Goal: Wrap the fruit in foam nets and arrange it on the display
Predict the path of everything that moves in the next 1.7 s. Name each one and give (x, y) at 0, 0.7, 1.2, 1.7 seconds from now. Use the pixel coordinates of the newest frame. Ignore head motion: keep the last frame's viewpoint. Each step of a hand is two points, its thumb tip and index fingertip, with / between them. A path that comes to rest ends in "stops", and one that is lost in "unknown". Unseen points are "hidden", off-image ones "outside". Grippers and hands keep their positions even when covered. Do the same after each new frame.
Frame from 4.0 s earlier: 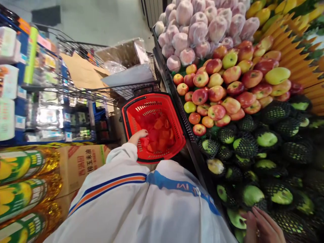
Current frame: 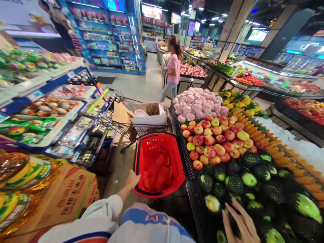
left hand: (140, 173)/(134, 172) (116, 194)/(107, 194) (94, 210)/(94, 210) unknown
right hand: (222, 212)/(223, 203) (182, 209)/(178, 196) (145, 191)/(152, 183) (144, 196)/(153, 184)

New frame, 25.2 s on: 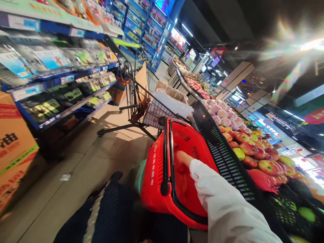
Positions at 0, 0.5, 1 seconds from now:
right hand: (173, 159)/(174, 157) outside outside/(162, 232)

